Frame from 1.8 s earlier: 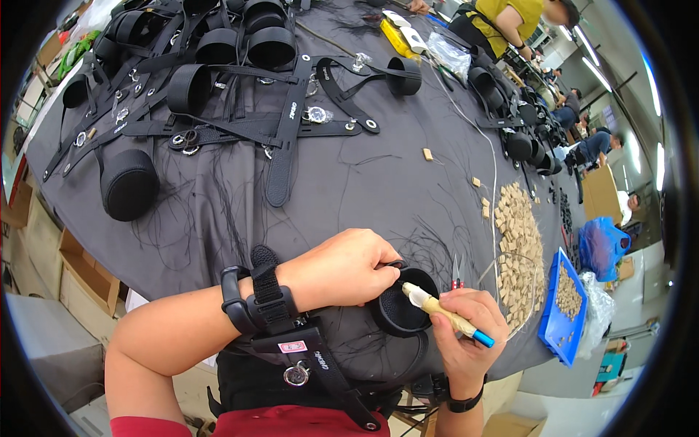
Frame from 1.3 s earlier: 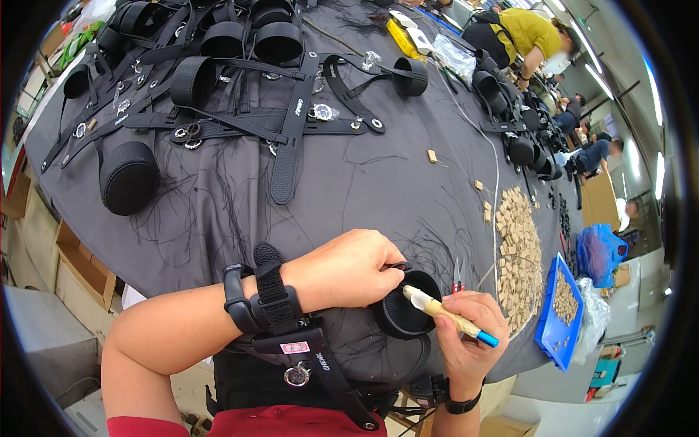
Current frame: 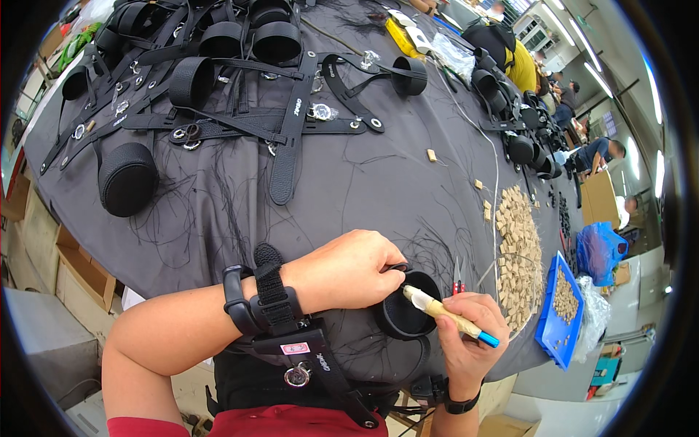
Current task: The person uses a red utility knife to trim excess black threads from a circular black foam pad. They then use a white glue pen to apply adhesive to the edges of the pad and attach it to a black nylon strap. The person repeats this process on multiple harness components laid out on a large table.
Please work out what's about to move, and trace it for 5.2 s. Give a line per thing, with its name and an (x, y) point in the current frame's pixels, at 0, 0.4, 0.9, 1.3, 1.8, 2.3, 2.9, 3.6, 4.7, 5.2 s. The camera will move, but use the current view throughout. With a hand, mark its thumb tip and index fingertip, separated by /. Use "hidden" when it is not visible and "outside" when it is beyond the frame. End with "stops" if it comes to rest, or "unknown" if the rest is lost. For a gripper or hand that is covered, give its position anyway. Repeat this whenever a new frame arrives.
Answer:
white corded pen tool with blue end: (449, 316) (452, 316) (450, 315) (489, 313) (451, 301) (443, 305) stops
left hand: (394, 279)/(397, 271) (393, 280)/(397, 273) (394, 279)/(397, 274) (396, 279)/(396, 271) (392, 297)/(406, 271) (367, 307)/(388, 284) (357, 304)/(381, 286) (347, 304)/(381, 283) (337, 307)/(380, 293) (345, 302)/(385, 286)
right hand: (431, 316)/(449, 303) (438, 315)/(450, 305) (438, 314)/(448, 305) (493, 318)/(501, 300) (420, 317)/(438, 294) (417, 317)/(444, 294) (414, 319)/(441, 293) (413, 324)/(437, 297) (415, 317)/(440, 293) (415, 316)/(439, 292)

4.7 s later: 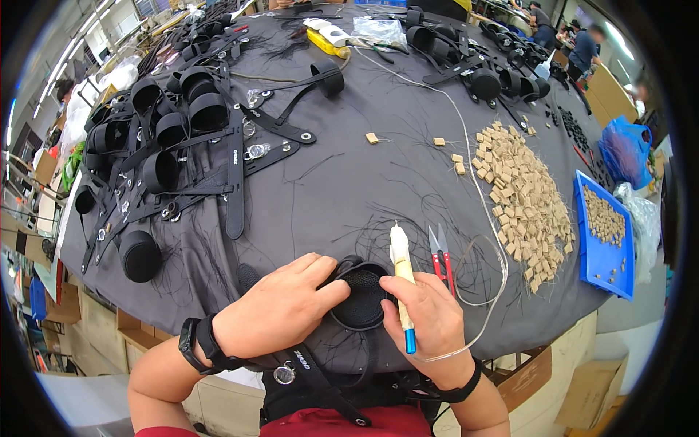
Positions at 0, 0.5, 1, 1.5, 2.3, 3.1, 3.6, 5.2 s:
white corded pen tool with blue end: (404, 284) (403, 284) (400, 288) (401, 287) (397, 292) (419, 310) (403, 298) (401, 289)
left hand: (313, 309)/(347, 288) (320, 303)/(351, 280) (317, 303)/(348, 284) (309, 307)/(338, 293) (317, 327)/(350, 281) (318, 322)/(326, 308) (326, 319)/(330, 308) unknown
right hand: (390, 303)/(388, 275) (390, 302)/(387, 274) (387, 306)/(385, 278) (388, 304)/(386, 277) (387, 311)/(381, 283) (399, 333)/(409, 290) (388, 305)/(400, 290) (390, 293)/(399, 281)

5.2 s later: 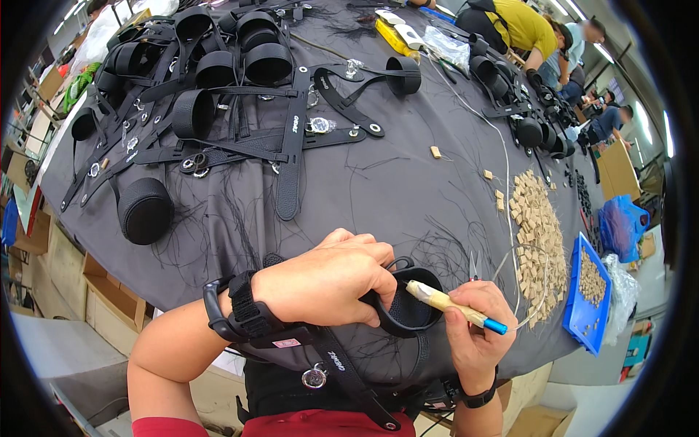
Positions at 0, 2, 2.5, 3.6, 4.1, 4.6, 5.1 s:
white corded pen tool with blue end: (453, 306) (487, 301) (485, 297) (458, 302) (459, 302) (482, 293) (497, 301)
black cup holder with strap: hidden (408, 304) (401, 306) (391, 316) (393, 315) (381, 298) (385, 295)
right hand: (440, 308)/(453, 299) (489, 306)/(497, 296) (462, 316)/(482, 290) (425, 319)/(452, 293) (430, 314)/(454, 287) (452, 312)/(476, 288) (480, 322)/(491, 293)

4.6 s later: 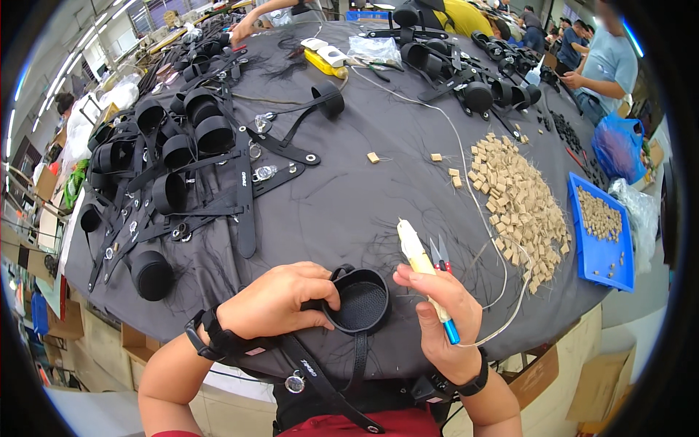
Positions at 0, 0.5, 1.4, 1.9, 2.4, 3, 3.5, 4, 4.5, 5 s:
white corded pen tool with blue end: (427, 279) (439, 284) (523, 190) (518, 193) (511, 207) (514, 195) (545, 204) (539, 186) (547, 206) (548, 214)
black cup holder with strap: (356, 304) (359, 301) (354, 220) (333, 178) (387, 129) (447, 70) (447, 70) hidden hidden hidden
black cup holder with strap: (327, 101) (327, 101) (327, 101) (327, 101) (327, 101) (327, 101) (327, 101) (327, 101) (327, 101) (355, 131)
red thread snips: (441, 258) (441, 258) (441, 258) (441, 258) (441, 258) (441, 258) (441, 258) (485, 226) (492, 227) (492, 227)
left hand: (324, 328)/(334, 306) (327, 329)/(332, 305) (291, 296)/(301, 267) (275, 166)/(272, 153) (376, 6)/(356, 27) (451, 72)/(454, 61) (393, 327)/(418, 283) (478, 275)/(490, 231) (256, 145)/(244, 126) (316, 102)/(316, 117)
right hand: (405, 303)/(410, 276) (426, 308)/(429, 278) (519, 201)/(514, 181) (513, 198)/(509, 184) (528, 199)/(508, 191) (533, 189)/(510, 185) (557, 189)/(542, 190) (551, 182)/(533, 169) (550, 188)/(538, 191) (558, 199)/(537, 198)

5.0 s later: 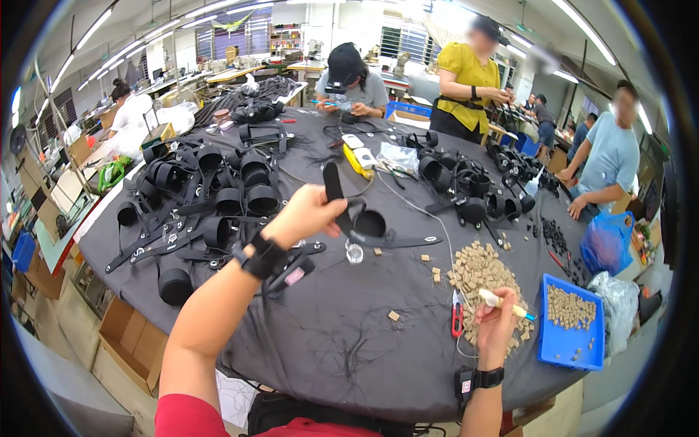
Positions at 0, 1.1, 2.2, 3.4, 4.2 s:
white corded pen tool with blue end: (505, 305) (443, 339) (433, 343) (425, 351) (428, 350)
black cup holder with strap: (367, 227) (383, 284) (381, 277) stops
left hand: (345, 204)/(343, 213) (341, 366)/(348, 355) (365, 347)/(364, 343) (373, 344)/(371, 342) (370, 341)/(369, 340)
right hand: (514, 293)/(497, 293) (427, 328)/(425, 339) (420, 333)/(416, 341) (403, 345)/(403, 345) (408, 344)/(407, 344)

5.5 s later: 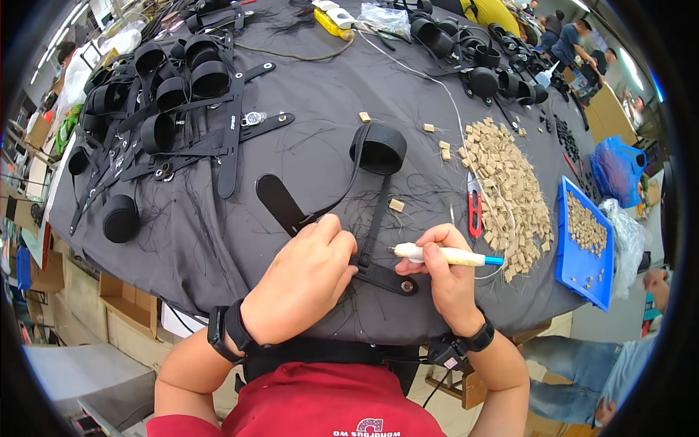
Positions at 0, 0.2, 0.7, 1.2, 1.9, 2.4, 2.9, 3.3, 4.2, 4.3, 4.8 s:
white corded pen tool with blue end: (448, 256) (449, 250) (439, 218) (443, 266) (429, 270) (428, 270) (436, 266) (433, 265) (423, 270) stops
left hand: (348, 267)/(348, 253) (357, 276)/(356, 252) (366, 270)/(370, 247) (361, 246)/(357, 244) (365, 241)/(362, 242) (366, 241)/(362, 242) (356, 241)/(355, 238) (357, 272)/(346, 261) (351, 256)/(347, 252) stops
right hand: (427, 243)/(420, 242) (432, 240)/(423, 238) (444, 197)/(415, 208) (416, 257)/(412, 256) (396, 265)/(399, 257) (395, 265)/(398, 257) (409, 257)/(404, 253) (409, 255)/(403, 252) (387, 268)/(391, 258) stops

